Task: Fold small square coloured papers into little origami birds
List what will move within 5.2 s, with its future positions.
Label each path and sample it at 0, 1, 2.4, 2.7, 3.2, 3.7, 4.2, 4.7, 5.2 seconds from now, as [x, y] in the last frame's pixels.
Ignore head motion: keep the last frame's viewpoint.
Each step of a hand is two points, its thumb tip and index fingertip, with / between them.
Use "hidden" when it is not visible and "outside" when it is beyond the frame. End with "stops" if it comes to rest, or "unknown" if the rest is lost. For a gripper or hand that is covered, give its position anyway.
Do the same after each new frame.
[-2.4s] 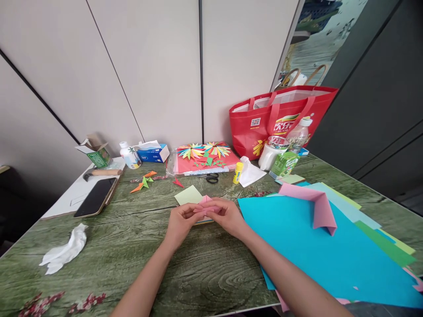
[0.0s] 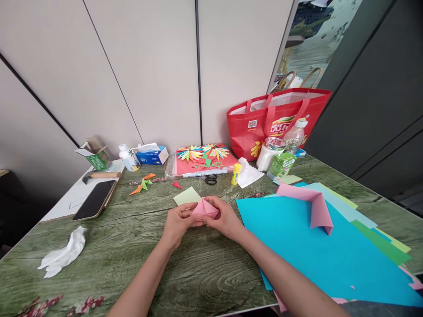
small pink folded origami paper: [205, 210] [203, 214] [200, 218] [199, 219] [199, 219] [201, 217] [202, 219] [203, 222] [203, 223]
left hand: [204, 216]/[200, 204] [204, 219]/[199, 216] [198, 208]/[195, 217] [199, 208]/[199, 216] [202, 211]/[203, 217] [211, 220]/[212, 220] [209, 218]/[209, 219] [205, 215]/[210, 221] [210, 222]/[211, 222]
right hand: [203, 219]/[202, 202] [205, 213]/[202, 204] [202, 217]/[192, 207] [201, 217]/[195, 209] [203, 216]/[201, 208] [208, 208]/[205, 205] [207, 210]/[207, 203] [204, 214]/[203, 207] [205, 213]/[204, 208]

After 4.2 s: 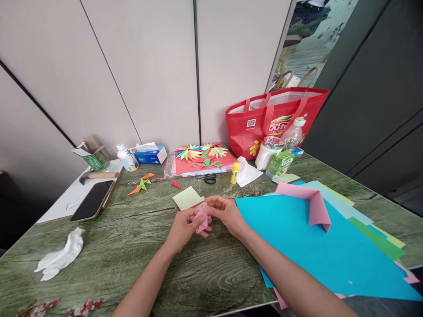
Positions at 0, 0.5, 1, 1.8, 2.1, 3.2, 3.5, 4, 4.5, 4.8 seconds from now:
small pink folded origami paper: [202, 218] [203, 222] [203, 223] [207, 222] [210, 221] [211, 224] [210, 225] [209, 222] stops
left hand: [208, 217]/[209, 218] [205, 214]/[210, 220] [210, 222]/[211, 221] [215, 221]/[211, 229] [214, 222]/[210, 232] [121, 192]/[112, 199] [188, 200]/[188, 213] [209, 209]/[205, 217] [203, 206]/[200, 217] [202, 205]/[201, 215]
right hand: [206, 209]/[207, 203] [204, 214]/[202, 206] [205, 213]/[203, 207] [207, 205]/[208, 212] [210, 205]/[213, 215] [207, 205]/[212, 217] [206, 207]/[209, 217] [206, 205]/[207, 209] [202, 212]/[205, 216] [202, 211]/[207, 216]

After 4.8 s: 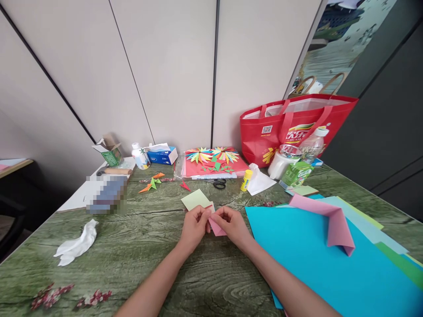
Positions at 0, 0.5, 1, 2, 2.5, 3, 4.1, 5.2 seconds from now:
small pink folded origami paper: [216, 226] [213, 221] [213, 224] [210, 221] [211, 218] [211, 220] [216, 212] [219, 221]
left hand: [212, 210]/[210, 220] [211, 210]/[207, 220] [212, 212]/[207, 220] [210, 208]/[205, 218] [209, 207]/[207, 218] [211, 208]/[208, 220] [218, 216]/[216, 224] [227, 233]/[226, 241]
right hand: [211, 216]/[216, 221] [209, 219]/[212, 220] [210, 219]/[212, 223] [212, 218]/[212, 217] [211, 219]/[211, 213] [212, 217]/[213, 217] [216, 211]/[218, 207] [216, 213]/[217, 212]

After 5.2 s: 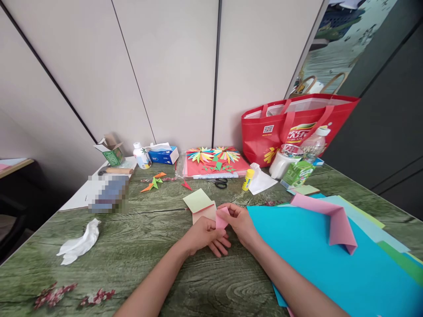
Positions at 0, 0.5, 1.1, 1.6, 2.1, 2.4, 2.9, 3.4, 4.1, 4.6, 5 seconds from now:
small pink folded origami paper: [221, 219] [222, 225] [214, 214] [214, 216] [213, 215] [213, 212] [215, 204] stops
left hand: [229, 231]/[229, 240] [230, 230]/[230, 242] [217, 211]/[217, 211] [216, 213]/[213, 212] [214, 212]/[213, 213] [212, 211]/[216, 214] [215, 211]/[211, 209] [216, 211]/[212, 211] [218, 214]/[214, 212] [219, 216]/[211, 209] [219, 214]/[213, 215]

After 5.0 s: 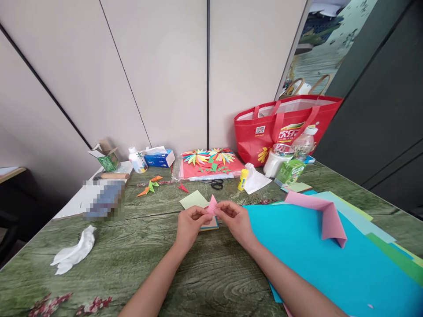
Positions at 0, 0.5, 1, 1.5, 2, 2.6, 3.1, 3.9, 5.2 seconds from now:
small pink folded origami paper: [212, 206] [213, 206] [210, 210] [209, 213] [206, 212] [205, 216] [206, 217] [210, 213] [211, 215]
right hand: [215, 211]/[216, 209] [216, 210]/[217, 207] [213, 215]/[216, 209] [213, 218]/[212, 209] [213, 215]/[213, 209] [213, 216]/[210, 214] [215, 211]/[210, 214] [214, 214]/[216, 221] [213, 212]/[211, 218]

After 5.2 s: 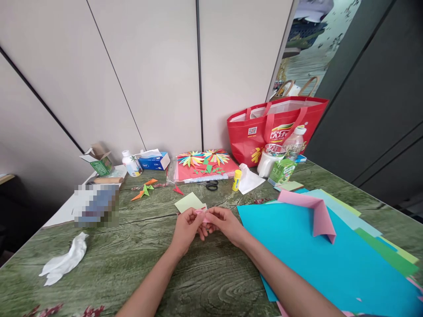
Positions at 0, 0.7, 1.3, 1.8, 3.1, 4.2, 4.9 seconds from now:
right hand: [206, 215]/[205, 220] [205, 218]/[207, 213] [208, 215]/[207, 214] [207, 217]/[208, 216] [206, 215]/[207, 210] [206, 216]/[208, 216] [207, 216]/[205, 209]

